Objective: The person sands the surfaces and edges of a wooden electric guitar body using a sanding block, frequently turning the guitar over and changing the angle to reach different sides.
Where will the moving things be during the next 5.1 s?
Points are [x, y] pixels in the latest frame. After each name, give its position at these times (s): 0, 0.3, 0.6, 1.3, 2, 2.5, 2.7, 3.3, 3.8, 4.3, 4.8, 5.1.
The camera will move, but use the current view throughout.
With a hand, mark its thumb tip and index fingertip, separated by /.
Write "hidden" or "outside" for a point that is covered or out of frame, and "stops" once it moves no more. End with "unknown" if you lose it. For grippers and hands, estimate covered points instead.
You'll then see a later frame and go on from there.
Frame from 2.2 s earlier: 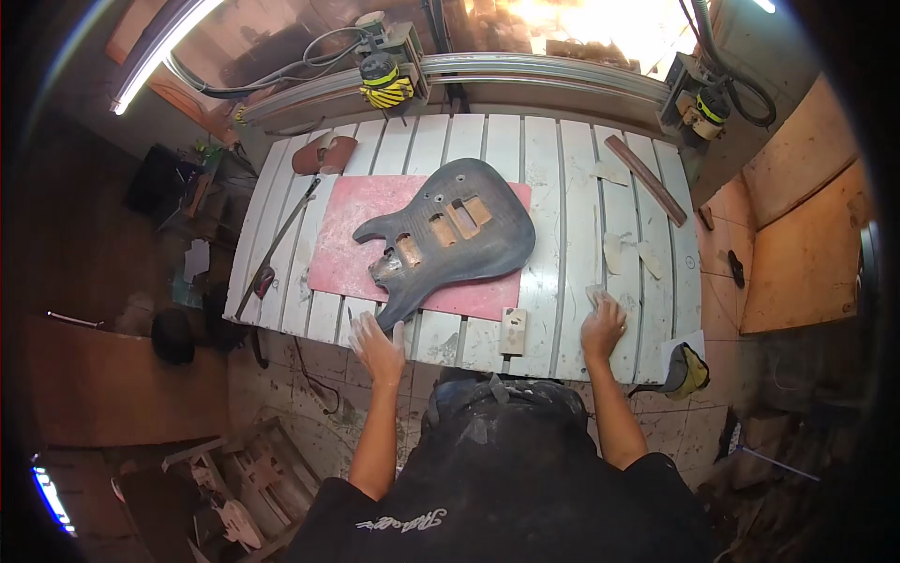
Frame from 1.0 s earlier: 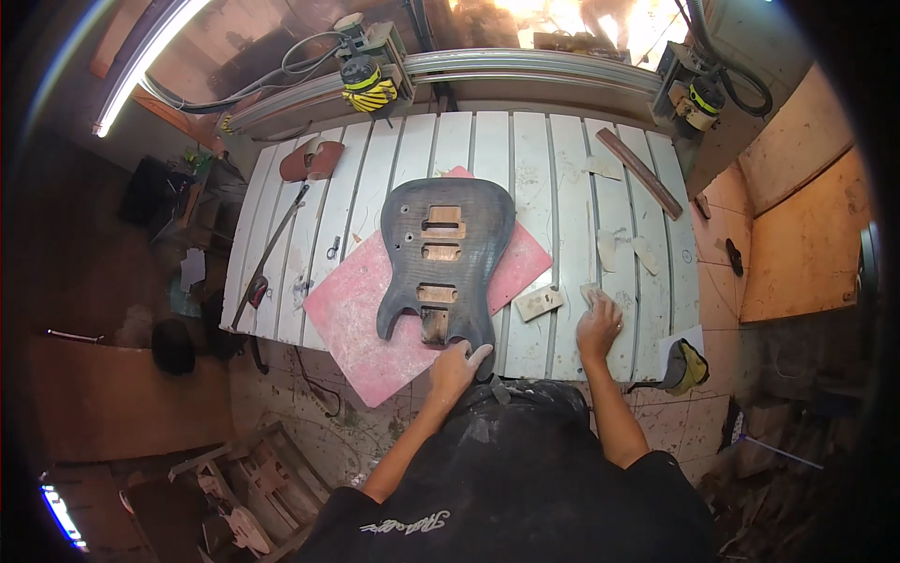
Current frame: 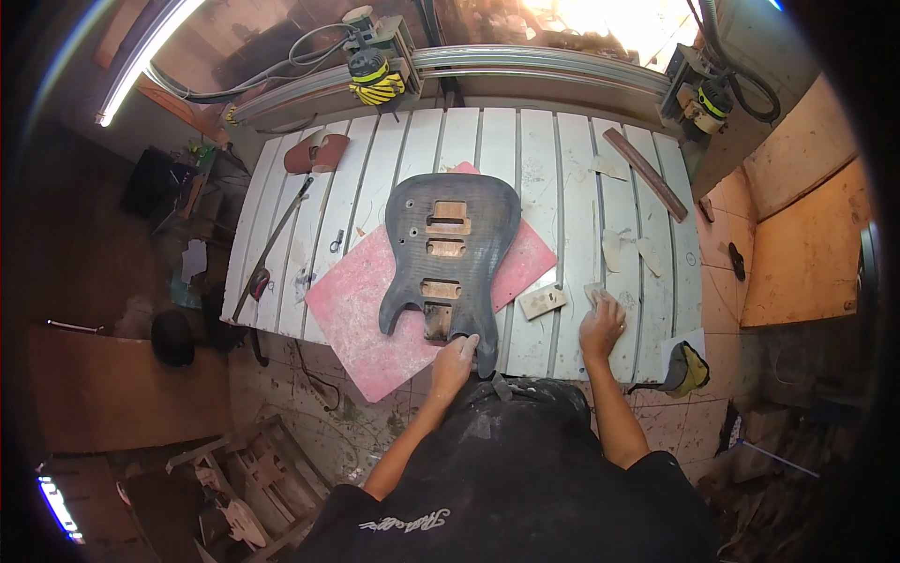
grey sandpaper sanding block: [595, 293] [598, 296] [597, 295] [596, 295] [598, 296] [597, 295] [598, 295] [598, 295] [598, 294] [559, 295] [541, 362] [514, 372]
left hand: [475, 338]/[470, 352] [461, 320]/[436, 306] [430, 303]/[382, 292] [465, 333]/[434, 285] [483, 347]/[444, 290] [494, 346]/[448, 287] [495, 354]/[457, 290] [496, 350]/[456, 289] [496, 350]/[456, 287] [492, 334]/[455, 286] [439, 261]/[407, 239] [436, 248]/[394, 235]
right hand: [594, 313]/[596, 296] [598, 315]/[599, 296] [597, 316]/[598, 297] [596, 314]/[599, 298] [596, 314]/[599, 298] [596, 314]/[598, 296] [598, 315]/[599, 297] [598, 315]/[600, 297] [599, 312]/[600, 295] [564, 298]/[569, 291] [534, 333]/[531, 342] [509, 360]/[514, 357]

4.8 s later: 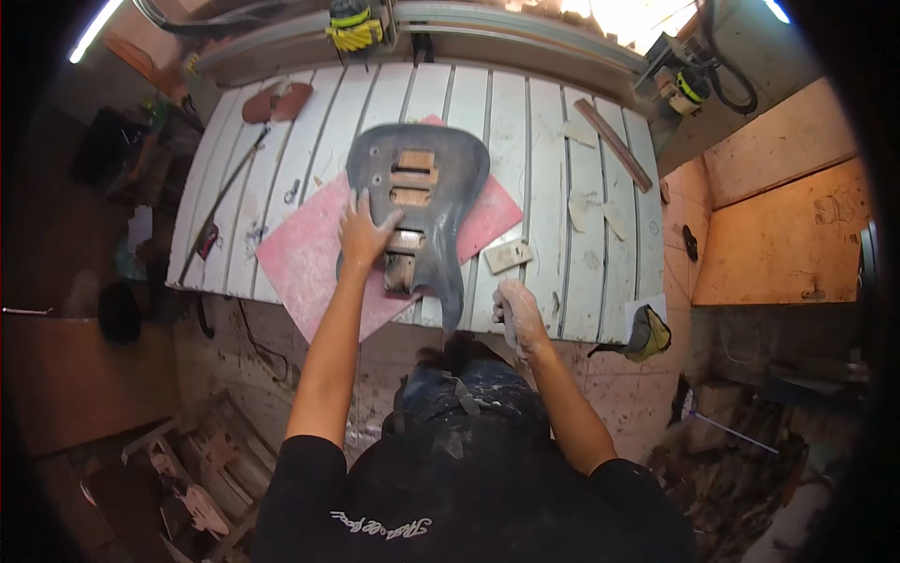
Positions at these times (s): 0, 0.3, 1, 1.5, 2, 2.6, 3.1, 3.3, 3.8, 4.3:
grey sandpaper sanding block: [508, 318] [478, 330] [475, 318] [473, 326] [476, 318] [474, 331] [469, 311] [470, 305] [474, 312] [474, 275]
right hand: [501, 288]/[497, 297] [472, 317]/[477, 314] [464, 307]/[475, 308] [464, 314]/[476, 316] [467, 308]/[478, 308] [464, 319]/[475, 320] [460, 300]/[471, 301] [460, 295]/[472, 296] [462, 300]/[478, 296] [463, 267]/[478, 262]

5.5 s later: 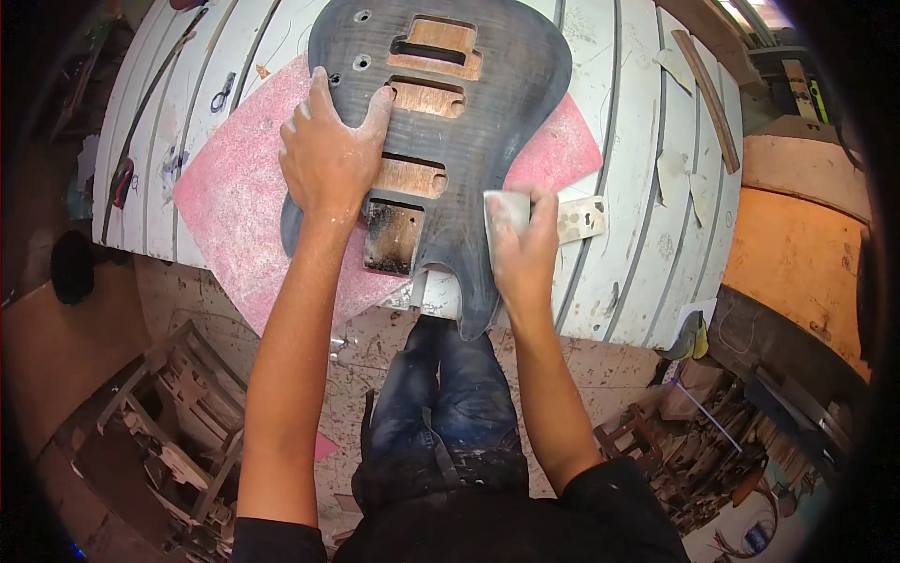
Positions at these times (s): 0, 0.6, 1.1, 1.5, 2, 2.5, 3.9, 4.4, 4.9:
dark wooden electric guitar body: [429, 113] [429, 114] [432, 113] [438, 116] [431, 119] [437, 116] [392, 80] [385, 72] [385, 72]
pink mat: [378, 162] [378, 162] [378, 162] [378, 162] [378, 162] [378, 162] [334, 98] [321, 84] [317, 98]
grey sandpaper sanding block: [505, 218] [509, 215] [520, 178] [525, 181] [510, 217] [518, 172] [617, 272] [610, 252] [592, 257]
left hand: [389, 97]/[315, 77] [389, 99]/[316, 80] [389, 98]/[318, 78] [395, 99]/[325, 78] [388, 103]/[320, 84] [387, 102]/[320, 86] [351, 233]/[307, 172] [525, 186]/[474, 111] [326, 227]/[264, 204]
right hand: [495, 199]/[517, 190] [499, 193]/[523, 184] [514, 151]/[540, 148] [514, 159]/[540, 153] [496, 196]/[525, 183] [516, 138]/[544, 130] [624, 219]/[617, 236] [616, 206]/[610, 219] [590, 217]/[584, 217]

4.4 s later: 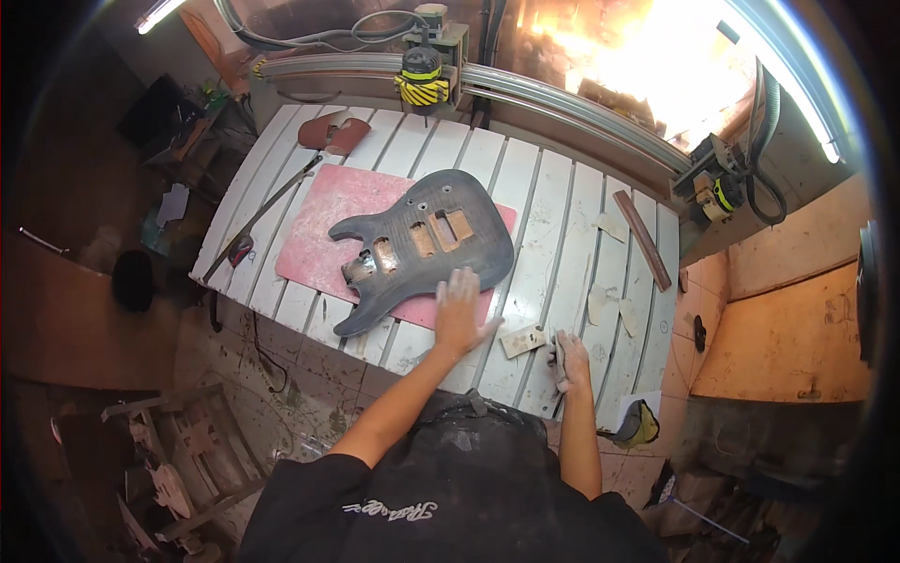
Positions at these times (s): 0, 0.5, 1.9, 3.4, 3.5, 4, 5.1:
grey sandpaper sanding block: [558, 360] [545, 365] [437, 308] [513, 271] [509, 277] [504, 281] [519, 262]
left hand: [499, 318]/[472, 273] [381, 329]/[347, 305] [397, 362]/[378, 344] [401, 359]/[380, 332] stops
right hand: [561, 329]/[558, 339] [543, 338]/[540, 339] [441, 323]/[429, 309] [510, 295]/[510, 270] [504, 302]/[504, 276] [507, 294]/[506, 269] [522, 282]/[520, 257]

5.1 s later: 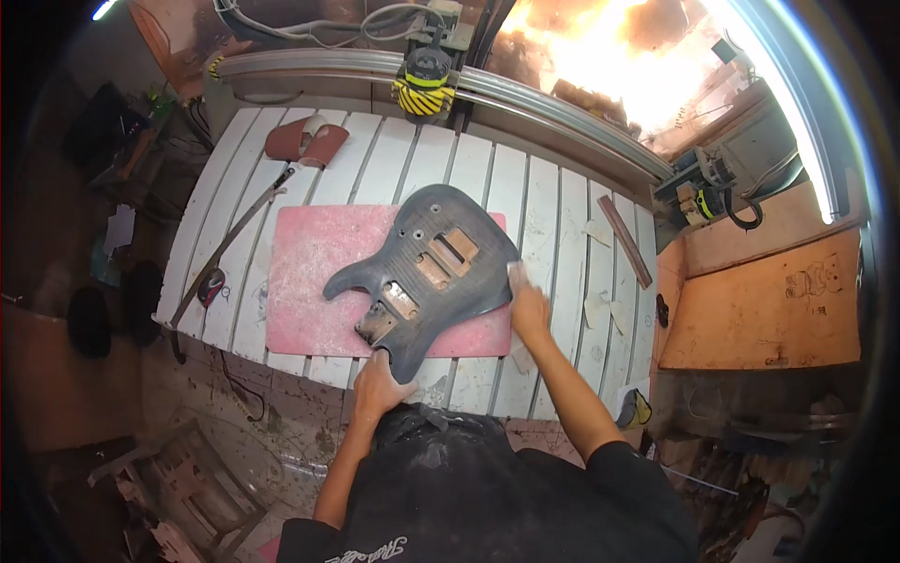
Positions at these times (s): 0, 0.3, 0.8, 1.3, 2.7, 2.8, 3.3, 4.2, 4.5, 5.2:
grey sandpaper sanding block: [516, 274] [513, 283] [527, 262] [514, 286] [514, 287] [514, 286] [523, 269] [507, 292] [505, 295] [478, 283]
right hand: [521, 294]/[516, 268] [516, 301]/[511, 271] [523, 288]/[520, 261] [517, 305]/[513, 278] [517, 309]/[514, 279] [517, 307]/[514, 276] [518, 294]/[517, 265] [509, 309]/[505, 277] [506, 314]/[503, 282] [485, 300]/[478, 270]

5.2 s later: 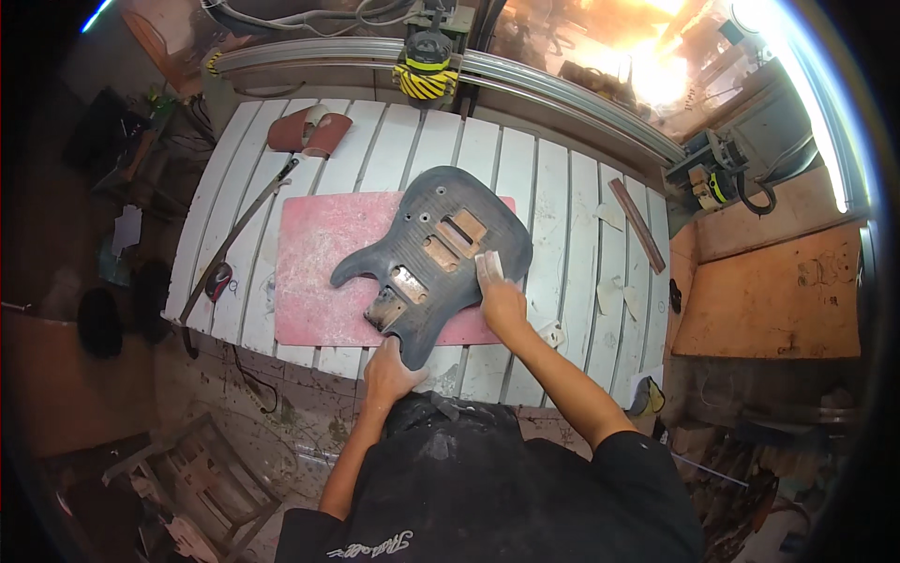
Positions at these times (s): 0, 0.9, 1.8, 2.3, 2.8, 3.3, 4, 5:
dark wooden electric guitar body: [444, 259] [450, 260] [443, 260] [447, 259] [445, 259] [445, 258] [446, 259] [422, 267]
grey sandpaper sanding block: [488, 267] [504, 233] [486, 255] [497, 238] [493, 248] [449, 298] [452, 300] [493, 295]
left hand: [424, 368]/[398, 347] [428, 369]/[402, 346] [426, 370]/[398, 347] [426, 368]/[400, 347] [426, 369]/[400, 347] [426, 370]/[398, 349] [425, 370]/[397, 348] [371, 370]/[348, 347]
right hand: [496, 285]/[487, 255] [506, 259]/[495, 226] [492, 276]/[484, 244] [497, 262]/[489, 230] [491, 275]/[483, 242] [465, 317]/[449, 289] [463, 321]/[451, 295] [493, 319]/[484, 292]

